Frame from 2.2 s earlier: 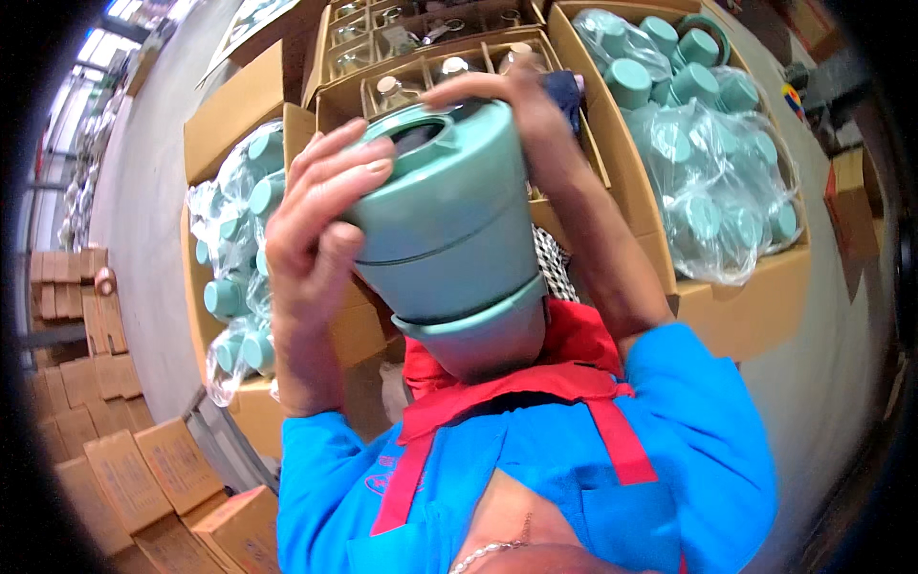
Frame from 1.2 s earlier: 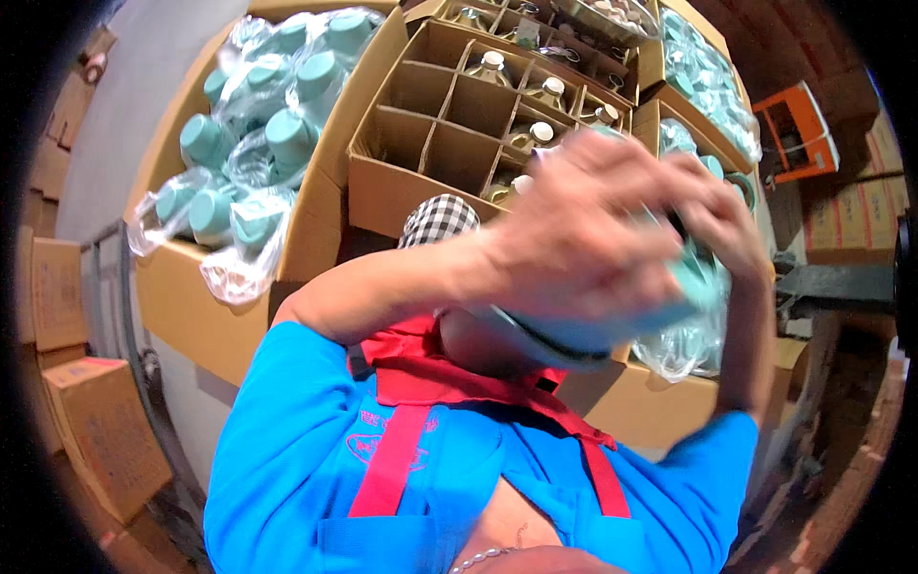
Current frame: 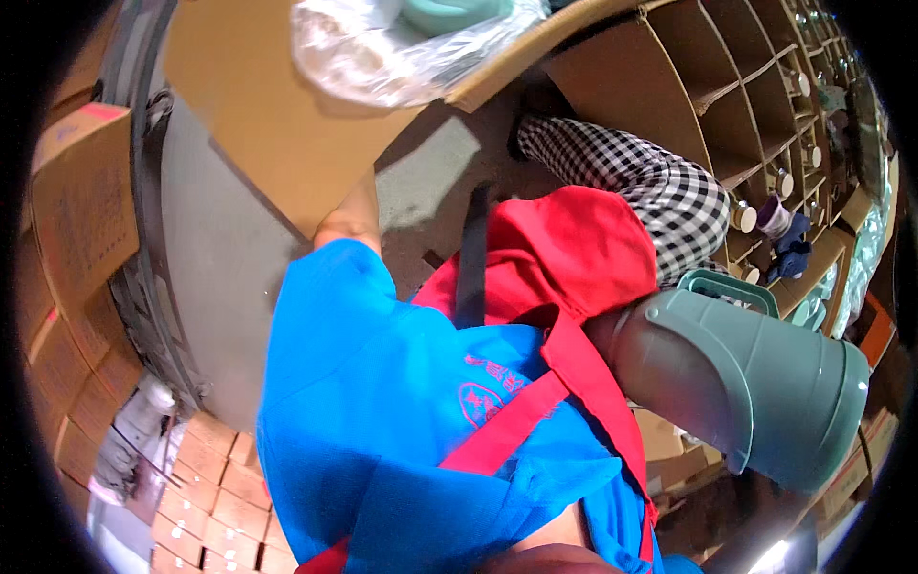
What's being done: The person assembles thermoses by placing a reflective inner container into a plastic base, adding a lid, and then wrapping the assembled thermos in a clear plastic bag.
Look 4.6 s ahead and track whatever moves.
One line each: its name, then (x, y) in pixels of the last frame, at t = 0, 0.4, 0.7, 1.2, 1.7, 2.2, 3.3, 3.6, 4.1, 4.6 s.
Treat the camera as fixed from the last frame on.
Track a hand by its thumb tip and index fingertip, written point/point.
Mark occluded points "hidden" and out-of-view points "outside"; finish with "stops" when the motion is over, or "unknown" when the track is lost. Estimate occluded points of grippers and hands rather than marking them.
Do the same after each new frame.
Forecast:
teal plastic thermos: (739, 380) (739, 385) (766, 354) (766, 354) (766, 354) (766, 354) (753, 319) (749, 266) outside hidden
clear plastic bag: (457, 131) (531, 121) hidden hidden (874, 295) (854, 252) (780, 285) (778, 262) outside outside
left hand: (410, 162)/(396, 155) (536, 150)/(537, 156) (863, 356)/(884, 315) unknown

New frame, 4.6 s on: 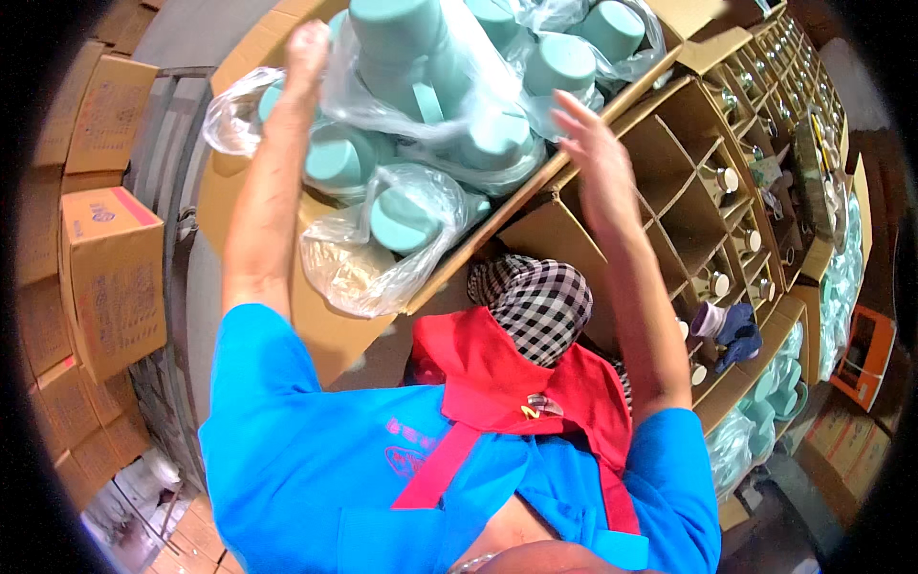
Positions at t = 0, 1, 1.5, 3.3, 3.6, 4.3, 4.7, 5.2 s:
blue and lilac work glove: (720, 321) (722, 318) (638, 401) (675, 352) (658, 356) (657, 391) (653, 394) (657, 407)
left hand: (330, 15)/(343, 14) (715, 320)/(722, 313) (647, 411)/(659, 407) (692, 389)/(708, 382) (676, 375)/(692, 353) (675, 431)/(695, 422) (663, 429)/(671, 425) (703, 422)/(723, 423)
right hand: (588, 113)/(563, 101) (711, 383)/(728, 375) (663, 421)/(669, 413) (635, 399)/(638, 391) (622, 415)/(624, 409) (594, 420)/(602, 420) (600, 433)/(606, 431) (604, 437)/(605, 434)

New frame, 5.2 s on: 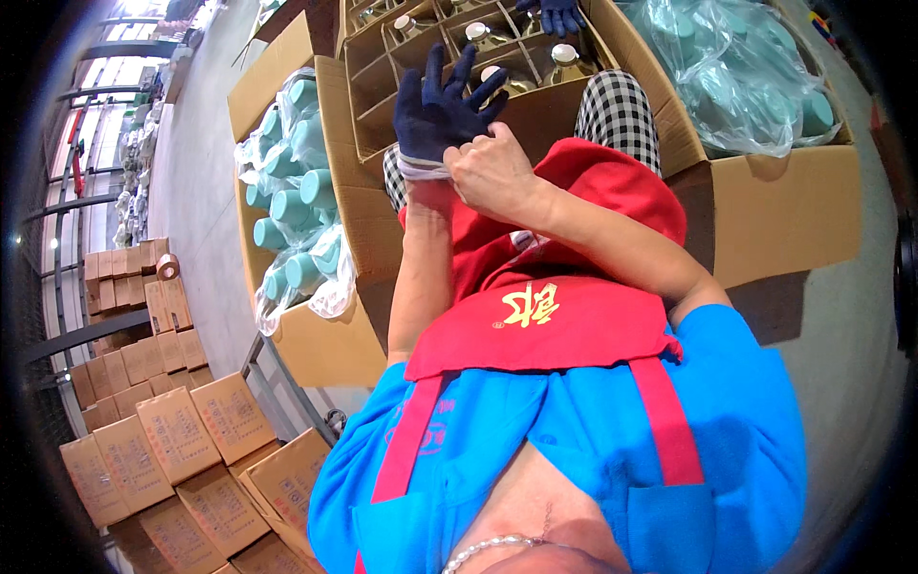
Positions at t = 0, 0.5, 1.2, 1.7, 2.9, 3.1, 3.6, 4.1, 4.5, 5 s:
blue and lilac work glove: (442, 115) (443, 114) (462, 120) hidden hidden hidden hidden hidden hidden hidden
pale green printed packet: hidden hidden hidden hidden hidden hidden outside outside outside (411, 10)
left hand: (415, 74)/(435, 46) (421, 115)/(410, 74) (491, 95)/(474, 59) (512, 161)/(567, 144) (500, 226)/(525, 172) (479, 114)/(400, 79) (400, 4)/(380, 1) outside outside (386, 22)/(394, 14)
right hand: (460, 170)/(464, 168) (503, 115)/(506, 106) (480, 196)/(486, 188) (533, 147)/(516, 149) (453, 199)/(465, 213) (465, 235)/(468, 202) (438, 113)/(448, 103) (476, 74)/(474, 57) (459, 14)/outside (454, 32)/(450, 22)

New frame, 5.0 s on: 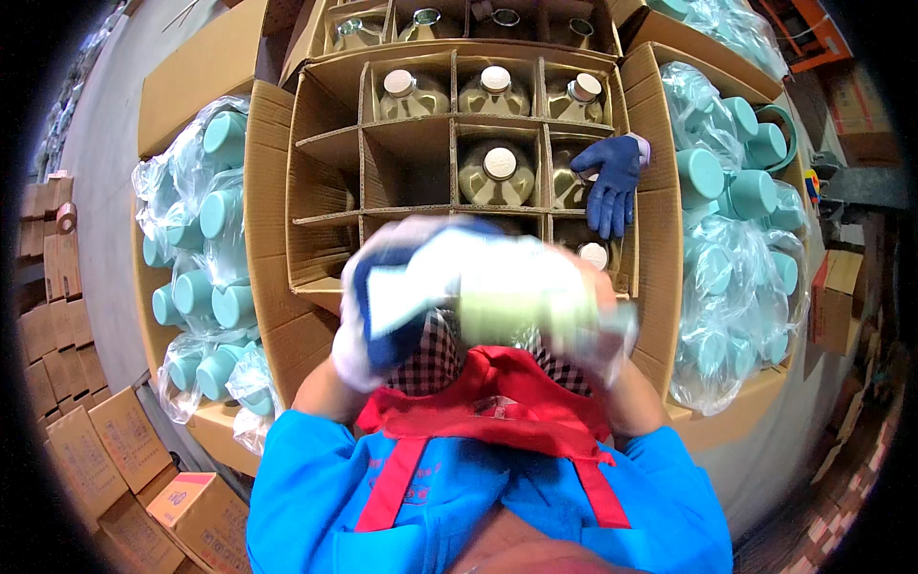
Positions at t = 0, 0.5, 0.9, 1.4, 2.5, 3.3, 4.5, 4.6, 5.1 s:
pale green printed packet: (488, 291) (504, 473) (432, 52) (445, 29) (440, 19) stops
teal plastic thermos: (182, 227) (182, 227) (182, 227) (182, 227) (286, 259) (184, 217) (429, 381) (473, 387) (509, 340)
clear plastic bag: hidden hidden hidden hidden (291, 283) (206, 421) (447, 499) stops
round teal thermos base cap: hidden hidden hidden hidden hidden hidden (377, 491) (433, 520) (487, 328)
left hand: (428, 289)/(441, 242) (400, 390)/(417, 364) (377, 42)/(389, 15) (421, 25)/(424, 16) (264, 316)/(254, 294) (199, 431)/(156, 435) (282, 521)/(281, 437) (302, 523)/(340, 419) (424, 355)/(432, 273)
right hand: (520, 311)/(520, 277) (522, 409)/(534, 376) (516, 137)/(523, 89) (466, 247)/(462, 209) (492, 290)/(479, 267) (474, 208)/(418, 187) (459, 542)/(428, 441) outside/(483, 472) (549, 276)/(557, 203)

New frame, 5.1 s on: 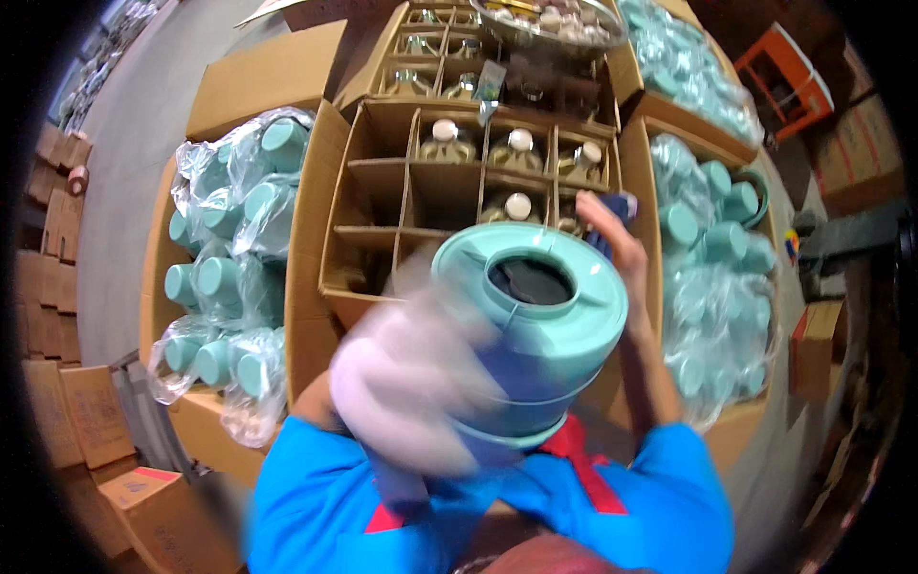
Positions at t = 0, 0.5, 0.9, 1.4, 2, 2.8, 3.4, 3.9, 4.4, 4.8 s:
teal plastic thermos: (514, 359) (533, 354) (526, 365) (526, 365) (485, 391) (501, 449) (519, 469) (508, 479) (481, 512) (499, 502)
round teal thermos base cap: (531, 287) (537, 238) (564, 188) (565, 210) (567, 282) (675, 200) (556, 387) (520, 396) (496, 405) (537, 382)
reflective glass thermos liner: (446, 143) (446, 143) (453, 144) (587, 163) (544, 378) (507, 406) hidden hidden hidden hidden
left hand: (493, 290)/(505, 236) (490, 295)/(516, 199) (455, 124)/(448, 108) (535, 264)/(622, 254) (530, 383)/(557, 314) (558, 283)/(631, 254) (499, 470)/(550, 403) (424, 384)/(454, 311) (413, 393)/(438, 334) (449, 390)/(485, 350)
right hand: (568, 268)/(577, 215) (656, 266)/(566, 205) (615, 189)/(591, 172) (634, 146)/(569, 120) (639, 350)/(615, 252) (658, 222)/(622, 167) (626, 277)/(536, 302) (703, 417)/(598, 294) (730, 378)/(601, 336) (696, 325)/(579, 304)

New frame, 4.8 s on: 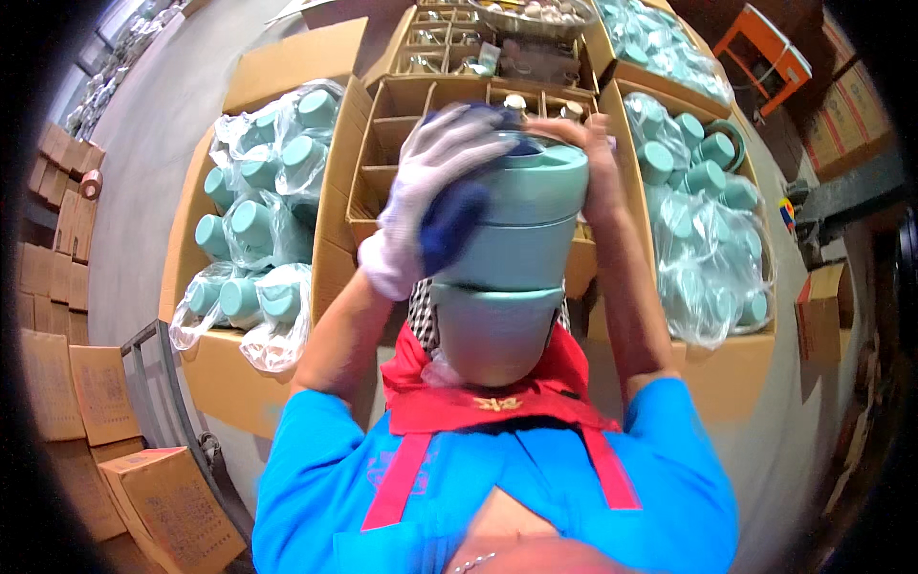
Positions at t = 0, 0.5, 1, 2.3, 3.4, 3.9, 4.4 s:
teal plastic thermos: (502, 273) (502, 275) (502, 307) (577, 372) (577, 372) (485, 271) (496, 279)
clear plastic bag: (439, 373) (439, 373) (439, 373) (443, 243) (513, 67) (415, 235) (466, 258)
round teal thermos base cap: (516, 161) (518, 166) (553, 212) (678, 349) (678, 349) (478, 175) hidden
left hand: (453, 162)/(475, 128) (448, 158)/(472, 133) (526, 252)/(537, 219) (394, 95)/(416, 96) (428, 71)/(444, 44) (430, 386)/(443, 381) (450, 347)/(431, 295)
right hand: (625, 120)/(543, 132) (615, 113)/(531, 127) (585, 173)/(550, 174) (775, 217)/(711, 231) (577, 99)/(573, 102) (524, 311)/(519, 279) (557, 297)/(540, 268)

